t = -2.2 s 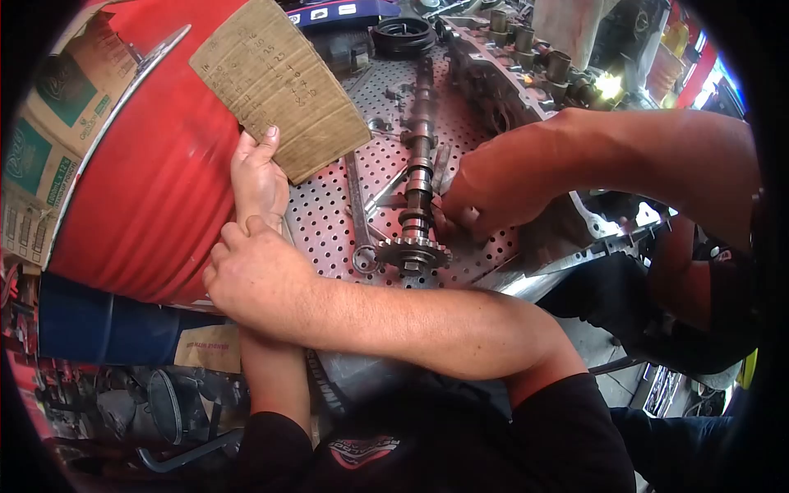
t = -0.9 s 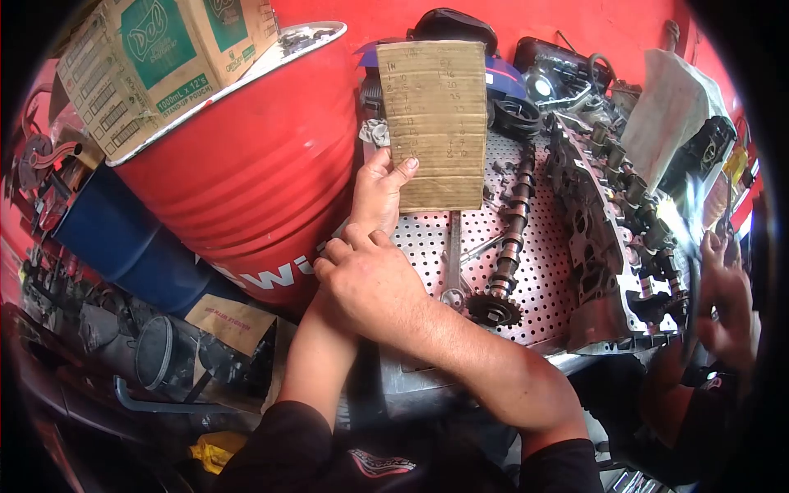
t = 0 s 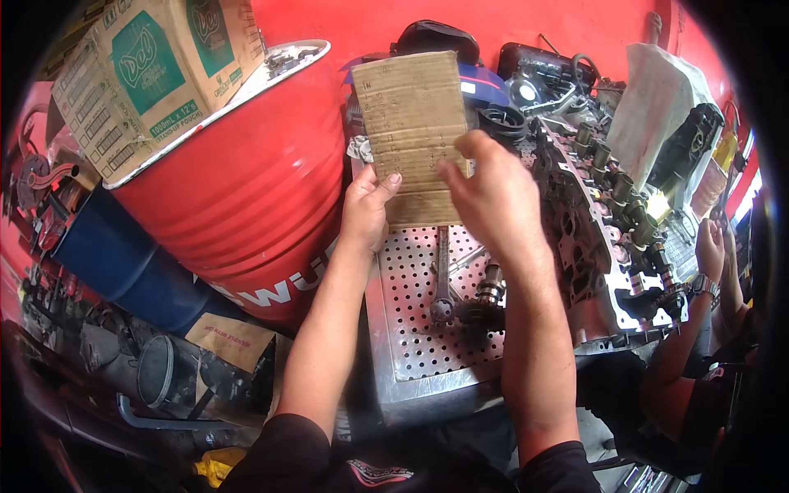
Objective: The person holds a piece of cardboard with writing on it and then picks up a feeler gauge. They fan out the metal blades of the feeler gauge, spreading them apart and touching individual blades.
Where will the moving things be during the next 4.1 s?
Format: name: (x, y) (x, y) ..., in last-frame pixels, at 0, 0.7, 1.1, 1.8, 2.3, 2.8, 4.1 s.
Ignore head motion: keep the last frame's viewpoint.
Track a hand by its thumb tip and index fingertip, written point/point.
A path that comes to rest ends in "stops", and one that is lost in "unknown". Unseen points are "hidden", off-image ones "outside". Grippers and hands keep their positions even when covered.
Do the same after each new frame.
flat cardboard piece with handwriting: (412, 138) (430, 127) (428, 123) (424, 123) (424, 123) (399, 115) (426, 97)
left hand: (401, 174)/(403, 157) (414, 189)/(413, 162) (413, 183)/(411, 161) (407, 181)/(405, 160) (410, 184)/(408, 163) (400, 180)/(397, 160) (406, 128)/(405, 134)
right hand: (451, 164)/(468, 148) (481, 155)/(487, 134) (477, 155)/(496, 121) (479, 160)/(485, 123) (465, 167)/(491, 131) (436, 163)/(458, 126) (396, 279)/(401, 261)

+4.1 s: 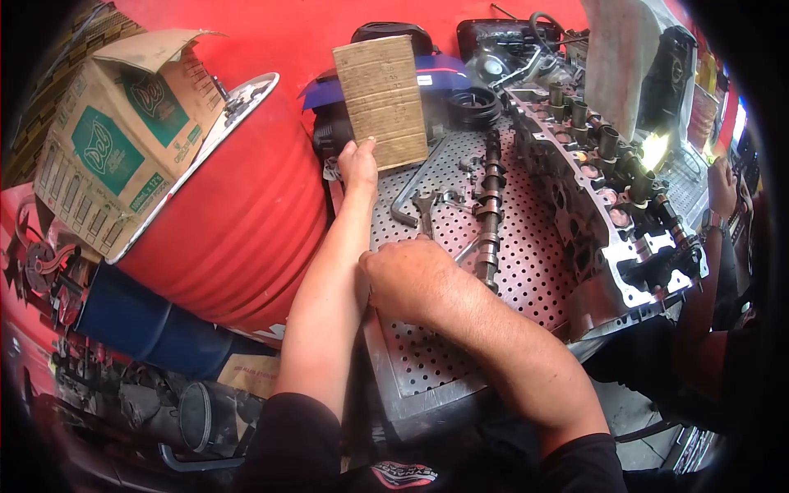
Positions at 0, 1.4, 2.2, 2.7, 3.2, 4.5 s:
left hand: (371, 139)/(372, 144) (375, 151)/(362, 149) (374, 149)/(366, 146) (369, 147)/(355, 141) (418, 167)/(418, 170) (346, 376)/(343, 373)
right hand: (382, 297)/(386, 277) (383, 300)/(387, 285) (386, 299)/(383, 288) (388, 301)/(382, 291) (381, 330)/(384, 309) (368, 319)/(365, 311)

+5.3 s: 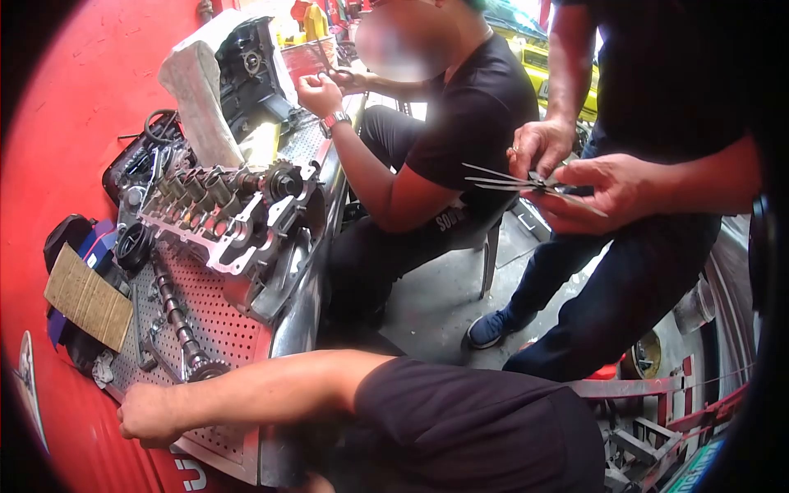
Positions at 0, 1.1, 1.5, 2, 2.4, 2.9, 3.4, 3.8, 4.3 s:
metal feeler gauge with fanned blades: (539, 185) (519, 222) (518, 229) (506, 246) (502, 273) (498, 296) (494, 305) (494, 296) (481, 283)
left hand: (297, 465)/(288, 468) (489, 240)/(500, 192) (481, 217)/(483, 198) (470, 234)/(475, 206) (453, 273)/(472, 250) (466, 289)/(457, 285) (459, 310)/(451, 306) (449, 331)/(473, 303) (462, 307)/(449, 312)
right hand: (151, 439)/(145, 433) (370, 318)/(368, 313) (373, 307)/(370, 300) (467, 284)/(458, 263) (489, 284)/(470, 256) (484, 316)/(464, 281) (477, 326)/(458, 303) (478, 314)/(459, 299) (484, 310)/(459, 313)

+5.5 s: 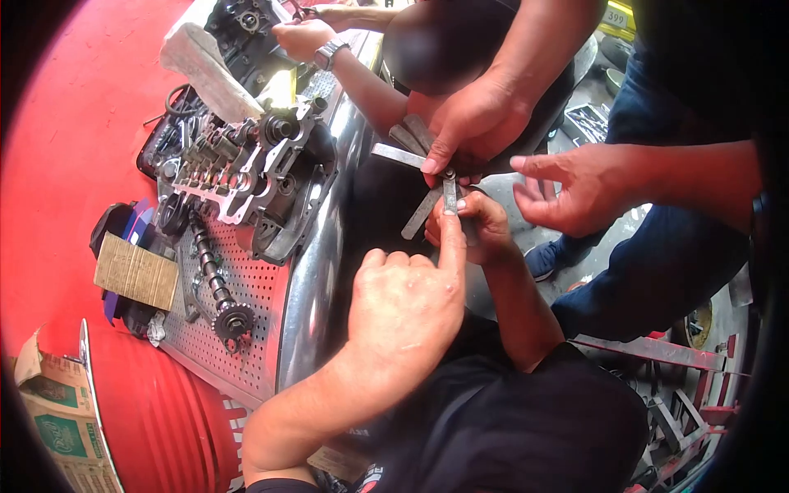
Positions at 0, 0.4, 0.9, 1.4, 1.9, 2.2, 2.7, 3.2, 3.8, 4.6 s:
metal feeler gauge with fanned blades: (449, 175) (438, 161) (443, 158) (455, 158) (465, 75) (459, 42) (459, 42) (459, 42) (459, 42) hidden
left hand: (434, 281)/(440, 218) (434, 286)/(435, 207) (455, 257)/(441, 181) (461, 258)/(457, 187) (322, 337)/(314, 298) (322, 346)/(315, 323) (282, 396)/(276, 386) (296, 400)/(283, 391) stops
right hand: (461, 205)/(440, 216) (459, 199)/(438, 213) (468, 187)/(444, 203) (489, 191)/(463, 206) (518, 94)/(471, 127) (463, 111)/(416, 162) (290, 397)/(285, 381) (311, 397)/(306, 383) (300, 347)/(287, 339) (291, 370)/(272, 366)

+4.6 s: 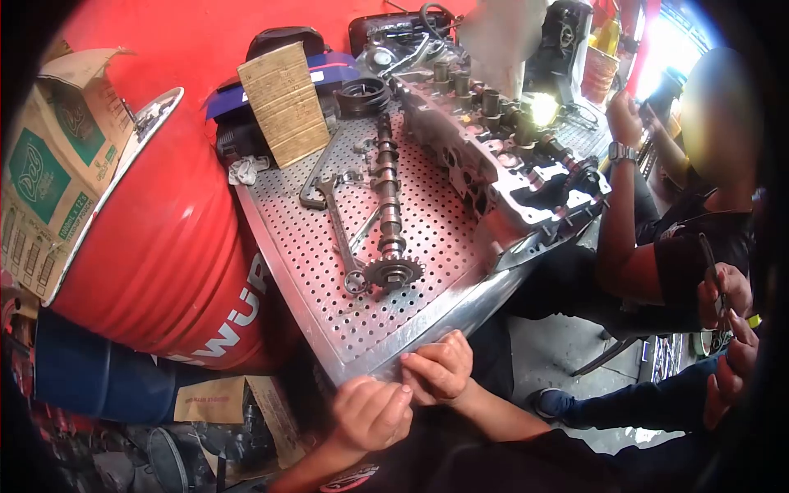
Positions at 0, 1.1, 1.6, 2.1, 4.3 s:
left hand: (398, 398)/(407, 387) (207, 162)/(197, 138) (276, 137)/(247, 125) (291, 137)/(264, 124) (389, 250)/(380, 103)
right hand: (407, 363)/(406, 353) (438, 339)/(434, 325) (435, 344)/(434, 323) (433, 344)/(431, 323) (433, 319)/(433, 304)

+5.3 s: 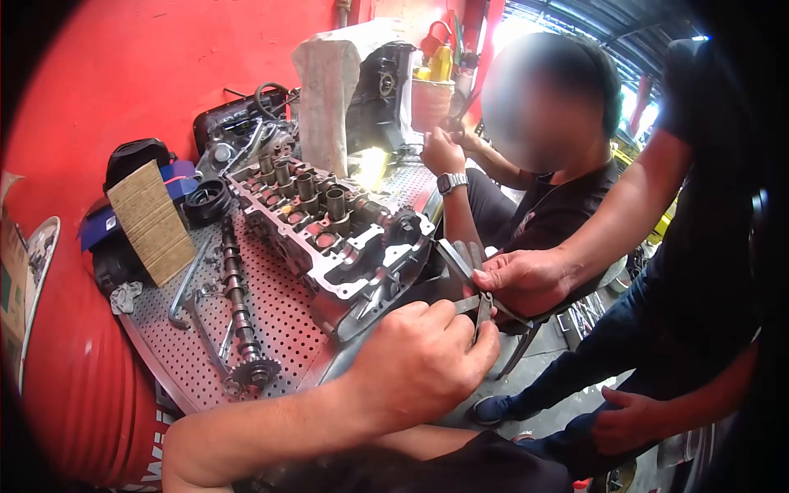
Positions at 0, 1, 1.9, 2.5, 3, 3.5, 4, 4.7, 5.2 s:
metal feeler gauge with fanned blades: (485, 297) (349, 252) (180, 334) (155, 334) (161, 341) (157, 351) (133, 381) (138, 403) (133, 430)
left hand: (465, 352)/(479, 328) (300, 277)/(306, 253) (169, 354)/(165, 337) (147, 348)/(144, 335) (150, 354)/(149, 341) (147, 354)/(141, 341) (126, 387)/(117, 374) (140, 409)/(109, 396) (136, 436)/(113, 422)
right hand: (309, 427)/(303, 416) (308, 416)/(300, 407) (285, 391)/(276, 359) (287, 398)/(278, 380) (287, 396)/(278, 383) (287, 400)/(279, 384) (274, 411)/(262, 393) (188, 410)/(185, 409) (180, 366)/(174, 363)

